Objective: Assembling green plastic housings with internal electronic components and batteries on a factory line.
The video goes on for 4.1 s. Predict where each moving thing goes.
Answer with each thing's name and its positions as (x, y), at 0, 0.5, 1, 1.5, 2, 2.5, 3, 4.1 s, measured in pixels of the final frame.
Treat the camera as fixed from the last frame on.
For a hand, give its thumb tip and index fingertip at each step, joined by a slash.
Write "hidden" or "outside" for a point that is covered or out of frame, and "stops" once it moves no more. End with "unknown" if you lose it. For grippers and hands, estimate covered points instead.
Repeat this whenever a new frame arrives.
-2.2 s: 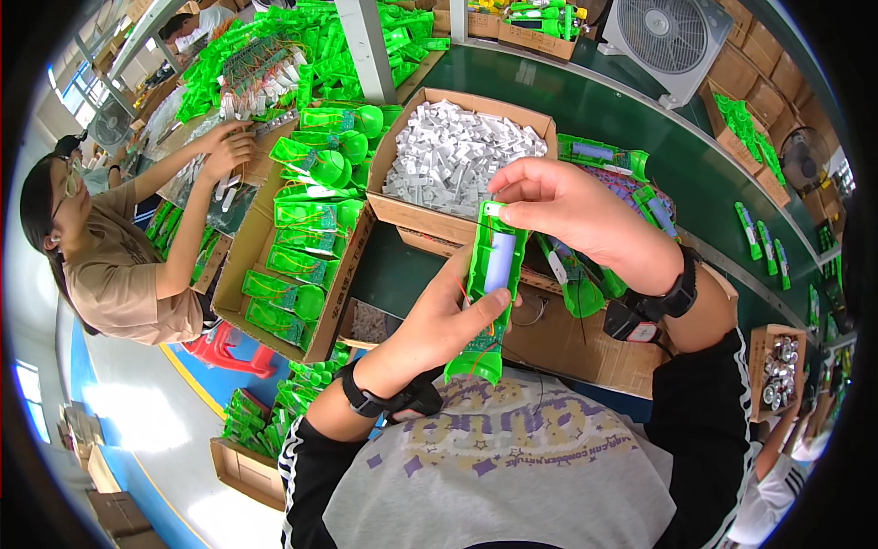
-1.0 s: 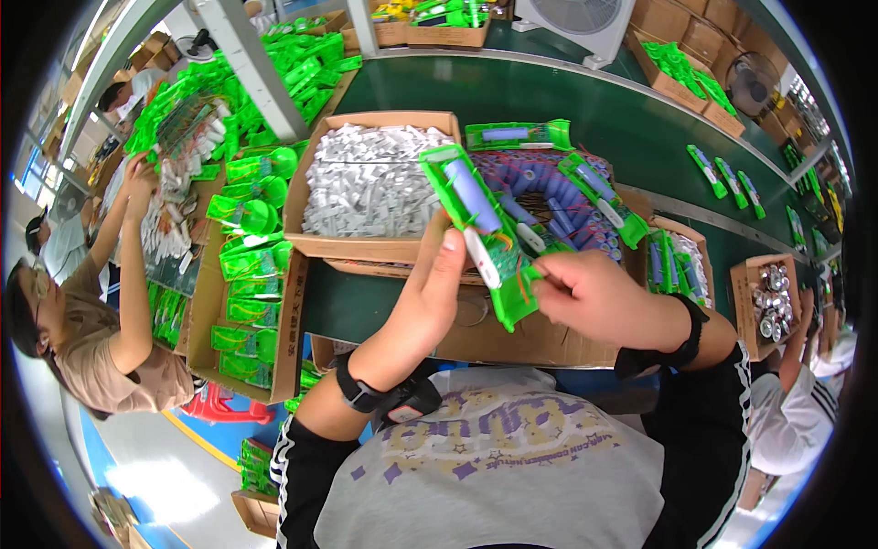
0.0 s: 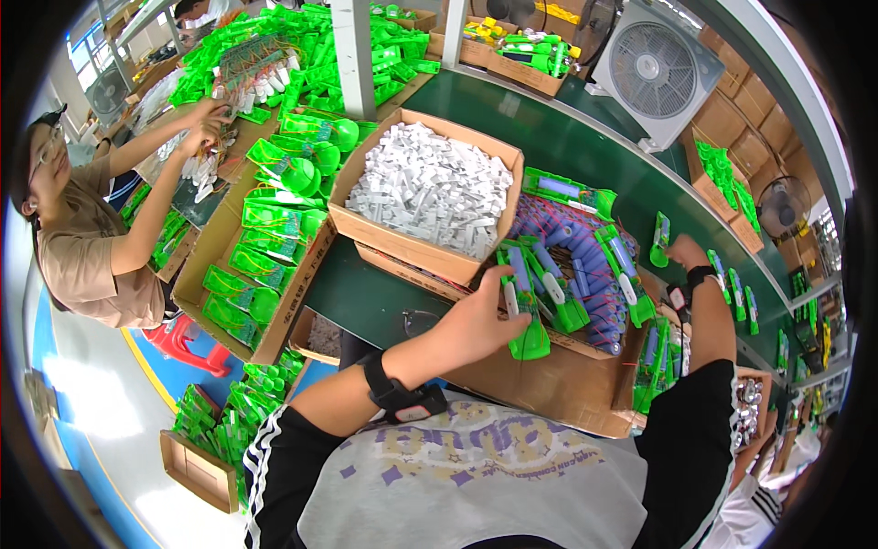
green housing with battery: (521, 299) (516, 308) (516, 303) (514, 306) (524, 312) (522, 304) (524, 310) (567, 251)
small white plastic clip: hidden hidden hidden (491, 162) (558, 197) (543, 223) (531, 223) (547, 182)
left hand: (522, 319)/(506, 275) (517, 339)/(510, 287) (521, 334)/(515, 282) (512, 341)/(509, 289) (505, 371)/(522, 292) (505, 372)/(517, 290) (501, 378)/(519, 297) (556, 290)/(540, 236)
right hand: (668, 243)/(672, 244) (461, 185)/(454, 175) (451, 186)/(450, 184) (497, 160)/(492, 156) (587, 202)/(571, 187) (571, 233)/(570, 218) (554, 238)/(553, 223) (606, 299)/(605, 316)

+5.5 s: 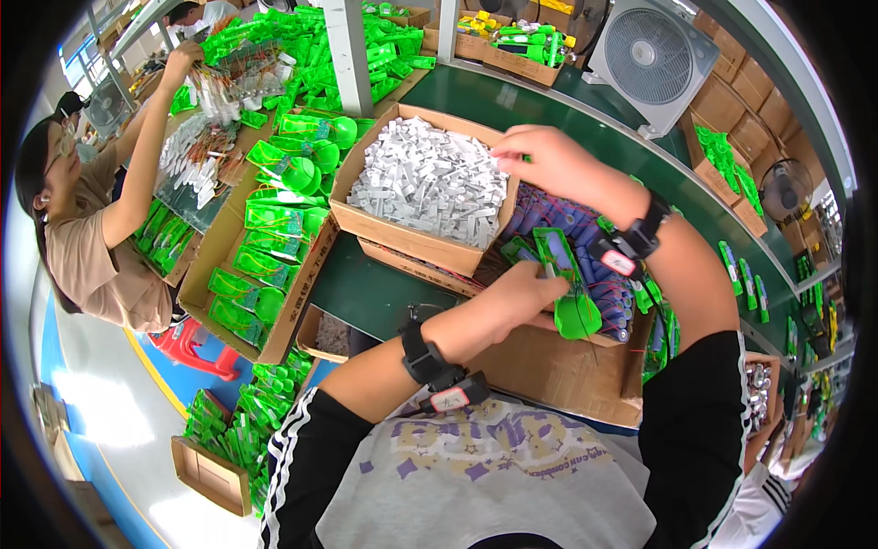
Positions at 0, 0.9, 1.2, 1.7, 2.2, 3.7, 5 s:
green housing with battery: (565, 281) (484, 307) (450, 286) (422, 275) (419, 275) (435, 291) (642, 187)
small white plastic clip: hidden (531, 188) (548, 192) (485, 208) (484, 210) (476, 209) hidden
left hand: (570, 284)/(571, 283) (481, 341)/(496, 295) (460, 311)/(466, 266) (444, 302)/(438, 257) (441, 312)/(433, 260) (452, 319)/(451, 270) (522, 287)/(531, 266)
right hand: (506, 164)/(501, 153) (520, 201)/(518, 194) (540, 199)/(542, 193) (506, 207)/(489, 203) (507, 208)/(486, 200) (482, 216)/(477, 195) (639, 199)/(641, 209)

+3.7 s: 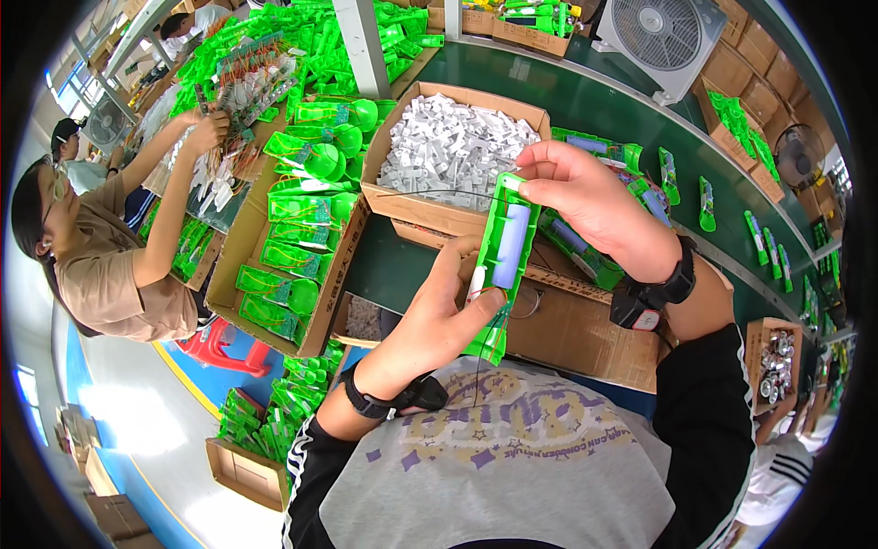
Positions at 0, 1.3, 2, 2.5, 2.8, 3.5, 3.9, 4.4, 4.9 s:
green housing with battery: (499, 265) (667, 154) (642, 151) stops
green housing with battery: (597, 148) (597, 148) (593, 146) (497, 212) (438, 239) (450, 263) (480, 276) (501, 291) (511, 299)
small white plastic clip: hidden hidden hidden hidden hidden (489, 145) (482, 182) (481, 202) (492, 212)
left hand: (499, 295)/(492, 245) (558, 258)/(565, 237) (573, 259)/(579, 235) (524, 236)/(541, 216) (447, 236)/(475, 228) (460, 266)/(476, 256) (483, 278)/(510, 271) (506, 300)/(525, 289) (513, 312)/(533, 302)
right hand: (521, 188)/(512, 168) (660, 166)/(662, 176) (603, 166)/(600, 134) (536, 234)/(533, 198) (480, 228)/(487, 212) (492, 156)/(483, 147) (504, 181)/(488, 168) (503, 207)/(496, 191) (504, 210)/(491, 195)

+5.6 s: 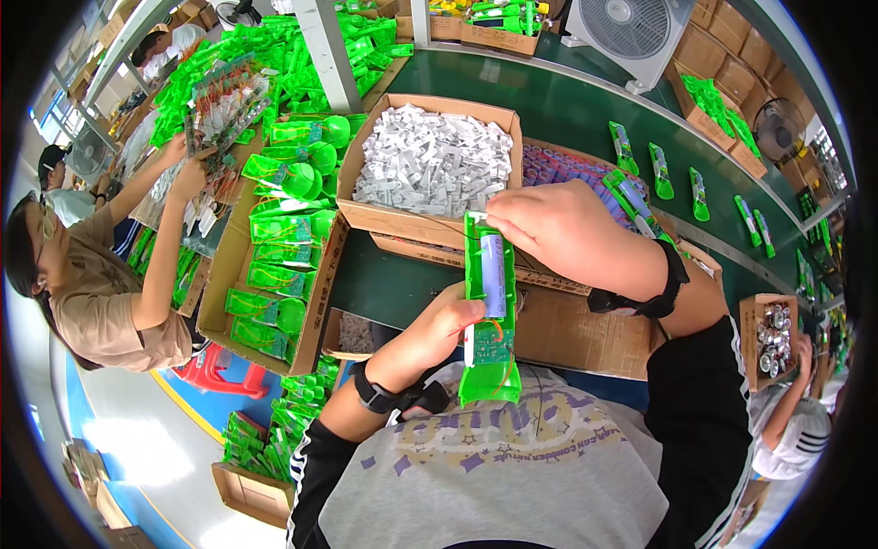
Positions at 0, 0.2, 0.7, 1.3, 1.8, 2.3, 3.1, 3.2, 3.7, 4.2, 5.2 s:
green housing with battery: (490, 306) (485, 303) (483, 306) (481, 314) (482, 312) (512, 238) (574, 127) stops
green housing with battery: (632, 202) (632, 202) (632, 202) (632, 202) (632, 202) (632, 202) (632, 202) (632, 202) (632, 208) (409, 264) (377, 284)
small white plastic clip: (480, 218) (508, 195) (482, 213) (471, 221) (472, 221) (453, 171) hidden hidden hidden hidden hidden
left hand: (488, 300)/(513, 301) (484, 302)/(512, 299) (483, 307)/(509, 295) (486, 322)/(509, 310) (481, 315)/(508, 305) (499, 254)/(511, 237) (455, 298)/(470, 288) (452, 296)/(466, 286) (513, 285)/(526, 285) (462, 270)/(469, 240) (447, 274)/(462, 247)
right hand: (502, 231)/(497, 217) (515, 206)/(516, 200) (512, 219)/(502, 207) (506, 233)/(499, 225) (512, 231)/(496, 225) (556, 295)/(584, 293) (589, 147)/(598, 148) (594, 141)/(603, 145) (623, 201)/(628, 165) (475, 184)/(469, 173) (461, 191)/(448, 180)

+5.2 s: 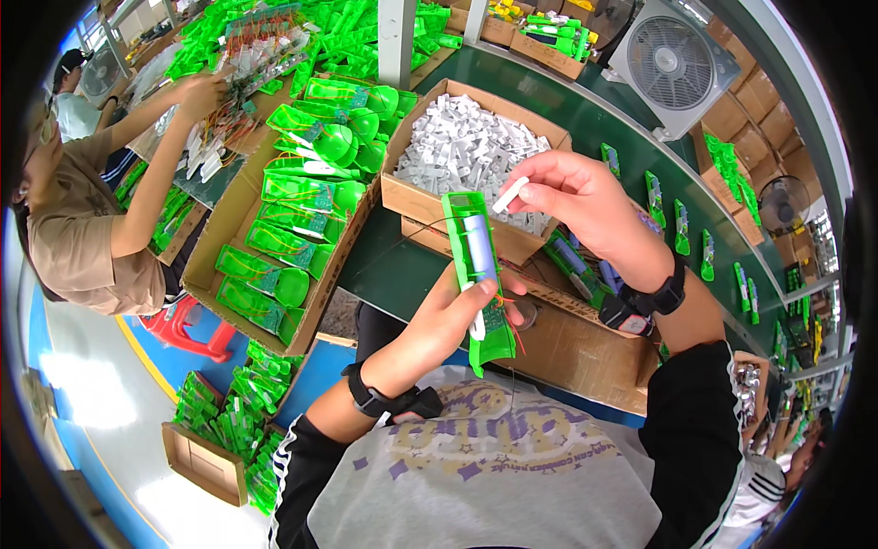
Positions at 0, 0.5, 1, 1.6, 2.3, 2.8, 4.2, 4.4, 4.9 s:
green housing with battery: (480, 280) (505, 291) (515, 295) (518, 301) (531, 309) (532, 319) (532, 312) (532, 311) (539, 316)
small white plastic clip: (510, 194) (499, 200) (497, 201) (492, 206) (506, 219) (521, 231) (544, 229) (542, 231) (521, 225)
left hand: (493, 278)/(502, 252) (512, 295)/(526, 265) (509, 297)/(526, 264) (508, 301)/(529, 269) (517, 316)/(532, 283) (522, 331)/(530, 295) (521, 322)/(531, 288) (521, 322)/(530, 285) (524, 323)/(539, 287)
right hand: (525, 198)/(512, 183) (520, 217)/(516, 198) (522, 209)/(514, 192) (518, 216)/(510, 203) (528, 235)/(521, 215) (540, 249)/(540, 237) (561, 230)/(540, 224) (561, 237)/(546, 226) (542, 242)/(544, 230)

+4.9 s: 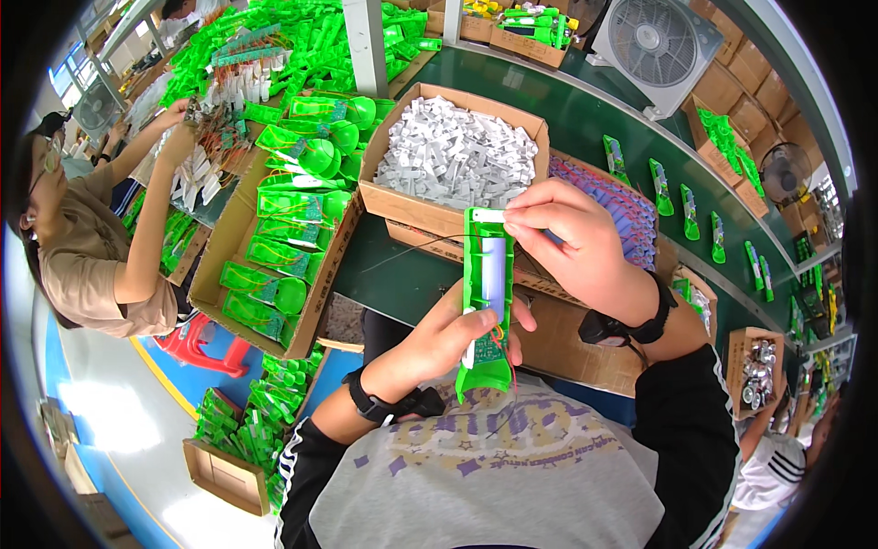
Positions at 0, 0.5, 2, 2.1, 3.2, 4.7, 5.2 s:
green housing with battery: (487, 299) (490, 305) (568, 133) (569, 133) (576, 139) stops
green housing with battery: (575, 266) (575, 266) (575, 266) (575, 266) (597, 256) (449, 278) (453, 282)
left hand: (499, 311)/(518, 275) (496, 314)/(515, 277) (406, 281)/(397, 259) (407, 281)/(397, 259) (571, 298)/(575, 295) (448, 265)/(471, 265) (465, 273)/(475, 260)
right hand: (513, 229)/(513, 218) (505, 231)/(500, 215) (577, 150)/(582, 154) (577, 150)/(583, 155) (604, 264)/(612, 240) (493, 257)/(481, 252) (480, 279)/(480, 267)

